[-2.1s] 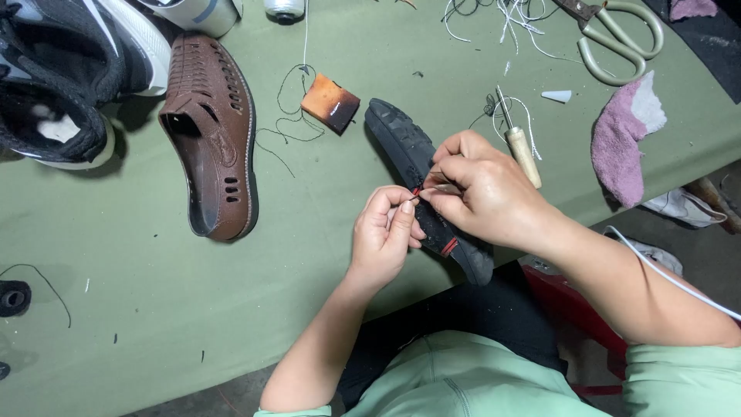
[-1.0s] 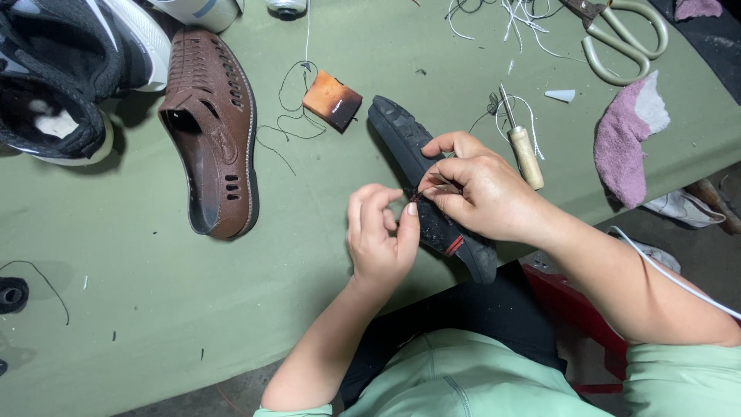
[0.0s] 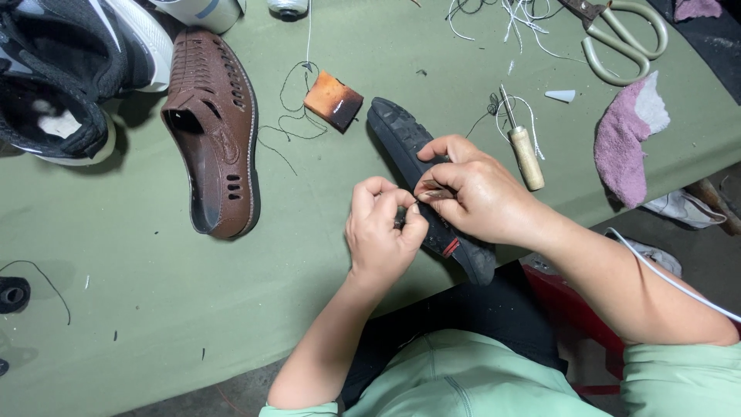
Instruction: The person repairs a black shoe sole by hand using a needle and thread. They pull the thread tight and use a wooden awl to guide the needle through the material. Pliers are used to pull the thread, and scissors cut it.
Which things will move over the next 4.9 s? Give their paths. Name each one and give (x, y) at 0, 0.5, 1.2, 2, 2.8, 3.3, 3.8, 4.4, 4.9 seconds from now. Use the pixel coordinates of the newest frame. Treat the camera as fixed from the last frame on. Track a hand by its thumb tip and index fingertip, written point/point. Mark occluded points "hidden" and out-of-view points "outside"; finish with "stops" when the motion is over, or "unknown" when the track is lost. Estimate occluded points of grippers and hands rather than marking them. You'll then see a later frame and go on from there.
pink thread snips: (438, 193) (439, 193) (435, 197) (441, 194) (447, 189) (438, 198) (438, 199) (464, 189) (474, 189)
knotted black thread scrap: hidden hidden hidden hidden (402, 198) (402, 206) (392, 214) (411, 199) hidden
left hand: (411, 208)/(409, 207) (406, 214)/(397, 210) (396, 219)/(392, 235) (407, 201)/(411, 203) (388, 200)/(392, 208) (393, 202)/(398, 212) (383, 204)/(389, 216) (401, 201)/(407, 206) (387, 196)/(396, 218)
right hand: (428, 200)/(426, 195) (427, 196)/(424, 191) (424, 201)/(424, 197) (430, 196)/(425, 189) (437, 200)/(429, 182) (426, 200)/(420, 191) (426, 204)/(427, 199) (451, 189)/(438, 177) (444, 191)/(441, 187)

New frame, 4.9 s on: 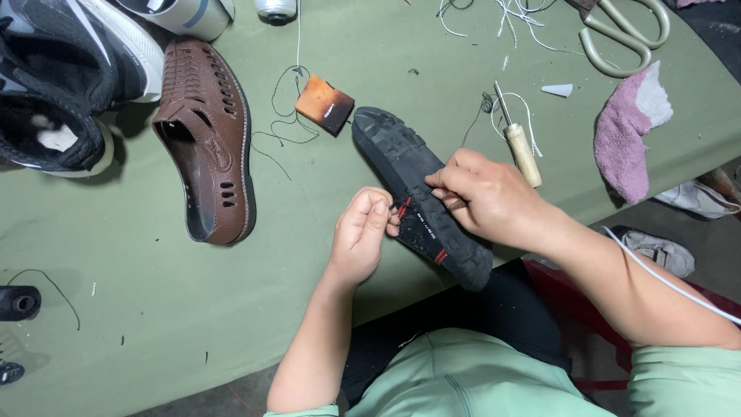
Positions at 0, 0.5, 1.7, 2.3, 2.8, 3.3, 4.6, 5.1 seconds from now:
black slide sandal with red stripes: (421, 197) (424, 192) (417, 192) (408, 189) stops
pink thread snips: (466, 191) (476, 191) hidden (521, 182) (470, 201) hidden hidden (443, 202)
long black thread: (478, 116) (471, 125) (469, 177) (472, 178) (458, 172) hidden hidden (431, 157)
left hand: (378, 200)/(389, 222) (409, 212)/(407, 226) (372, 189)/(384, 206) (361, 184)/(371, 208) (362, 188)/(371, 210) (366, 194)/(371, 211) (387, 194)/(391, 204) (366, 189)/(379, 202)
right hand: (437, 192)/(434, 188) (456, 178)/(452, 184) (476, 191)/(468, 202) (494, 178)/(482, 182) (433, 201)/(458, 204) (464, 160)/(456, 136) (408, 194)/(432, 177) (414, 231)/(438, 189)

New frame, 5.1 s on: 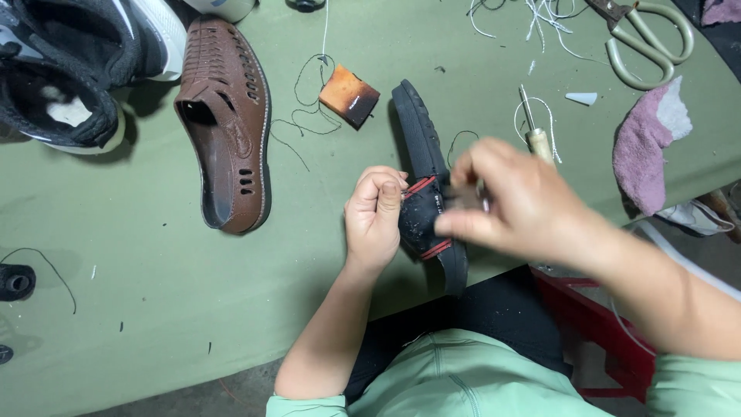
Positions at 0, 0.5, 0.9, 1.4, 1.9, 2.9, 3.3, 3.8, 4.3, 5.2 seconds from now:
black slide sandal with red stripes: (428, 189) (435, 188) (442, 190) (439, 186) (431, 187) (425, 189) (418, 189) (423, 197) (417, 200) (412, 197)
pink thread snips: (469, 199) (497, 244) (517, 253) hidden hidden (509, 231) (499, 225) (487, 218) (478, 212) (483, 193)
long black thread: (461, 139) (461, 139) (461, 139) (461, 139) (461, 139) (470, 159) (470, 158) (470, 158) (472, 147) (456, 147)
left hand: (390, 183)/(401, 196) (353, 173)/(337, 160) (453, 244)/(434, 218) (457, 244)/(436, 228) (444, 233)/(429, 223) (447, 233)/(431, 210) (430, 225)/(439, 224) (419, 225)/(427, 215) (410, 214)/(417, 208) (389, 193)/(394, 189)
right hand: (439, 227)/(464, 186) (461, 260)/(469, 218) (476, 252)/(480, 231) (492, 224)/(495, 228) (473, 230)/(470, 223) (472, 217)/(473, 223) (446, 241)/(446, 240) (476, 203)/(455, 186) (460, 205)/(450, 204) (475, 171)/(473, 172)

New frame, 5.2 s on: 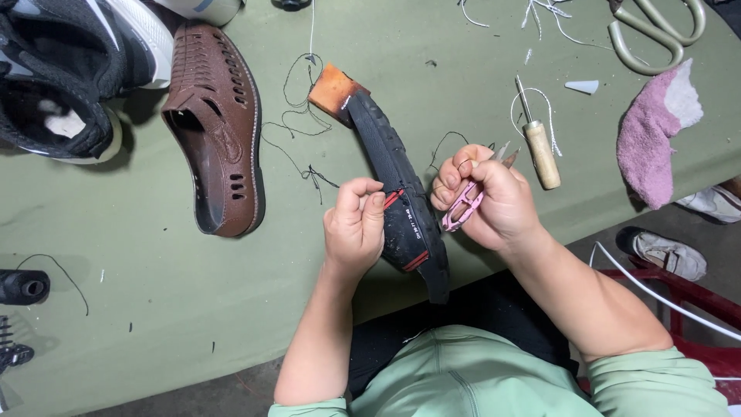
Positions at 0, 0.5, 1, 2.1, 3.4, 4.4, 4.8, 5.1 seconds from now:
black slide sandal with red stripes: (401, 198) (394, 197) (394, 199) (317, 189) (305, 187) (320, 190) (338, 188) (337, 187)
pink thread snips: (474, 192) (485, 187) (588, 156) (704, 114) hidden hidden (409, 191) (402, 196)
orange and brown wax block: (337, 93) (337, 93) (337, 93) (249, 74) (249, 90) (247, 97) stops
long black thread: (446, 145) (444, 147) (485, 175) (493, 141) (487, 132) (436, 103) stops
left hand: (377, 195)/(382, 190) (364, 189)/(365, 187) (365, 190)/(364, 192) (283, 206)/(280, 220) (261, 208)/(263, 224) (292, 213)/(290, 223) (313, 205)/(311, 218) (310, 203)/(307, 215)
right hand: (465, 170)/(463, 170) (467, 172)/(464, 178) (544, 159)/(542, 161) (654, 97)/(658, 103) (657, 82)/(662, 91) (497, 92)/(491, 83) (385, 192)/(370, 182) (387, 176)/(387, 181)

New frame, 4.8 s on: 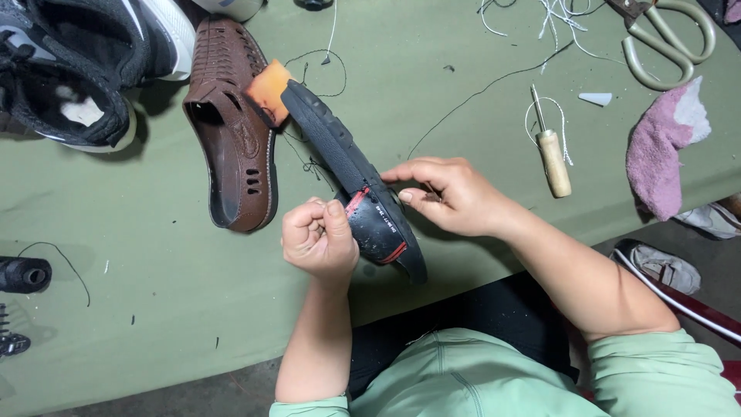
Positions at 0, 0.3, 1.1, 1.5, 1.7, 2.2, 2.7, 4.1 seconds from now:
black slide sandal with red stripes: (357, 185) (355, 185) (377, 194) stops
pink thread snips: (428, 191) (421, 194) (392, 205) (434, 184) (409, 207) (407, 205) (405, 207) (426, 200)
long black thread: (469, 100) (465, 101) (454, 102) (432, 119) (431, 120) (434, 117) stops
left hand: (332, 202)/(328, 215) (328, 200)/(324, 211) (378, 195)/(377, 190) (355, 183)/(363, 184) (357, 182)/(364, 186) (359, 183)/(366, 189) (365, 187)/(370, 191) (364, 189)/(369, 194)
right hand: (404, 192)/(389, 181) (407, 176)/(406, 181) (367, 192)/(363, 189) (431, 220)/(428, 176) (411, 220)/(409, 196) (408, 213)/(405, 204) (400, 216)/(402, 202) (402, 205)/(408, 189)

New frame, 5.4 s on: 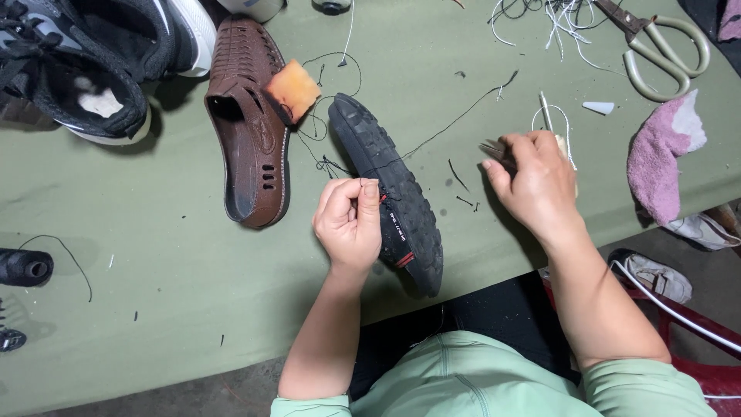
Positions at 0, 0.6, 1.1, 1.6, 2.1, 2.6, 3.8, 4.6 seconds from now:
black slide sandal with red stripes: (390, 195) (392, 194) (392, 195) (393, 191) (401, 191) (405, 199) (411, 218) (371, 207)
wooden-handled awl: (556, 141) (599, 145) stops
long black thread: (455, 120) (458, 120) (466, 124) (455, 128) (470, 124) stops
left hand: (368, 181)/(375, 187) (384, 193)/(386, 189) (378, 191)/(385, 185) (421, 210)/(410, 182) (394, 196)/(378, 162) (391, 212)/(379, 197) (305, 284)/(369, 256) (396, 252)/(389, 258)
right hand: (487, 165)/(506, 143) (399, 183)/(375, 163) (448, 169)/(451, 186) (466, 139)/(460, 159) (514, 99)/(525, 66) (452, 261)/(456, 213) (495, 218)/(486, 194) (446, 183)/(438, 174)

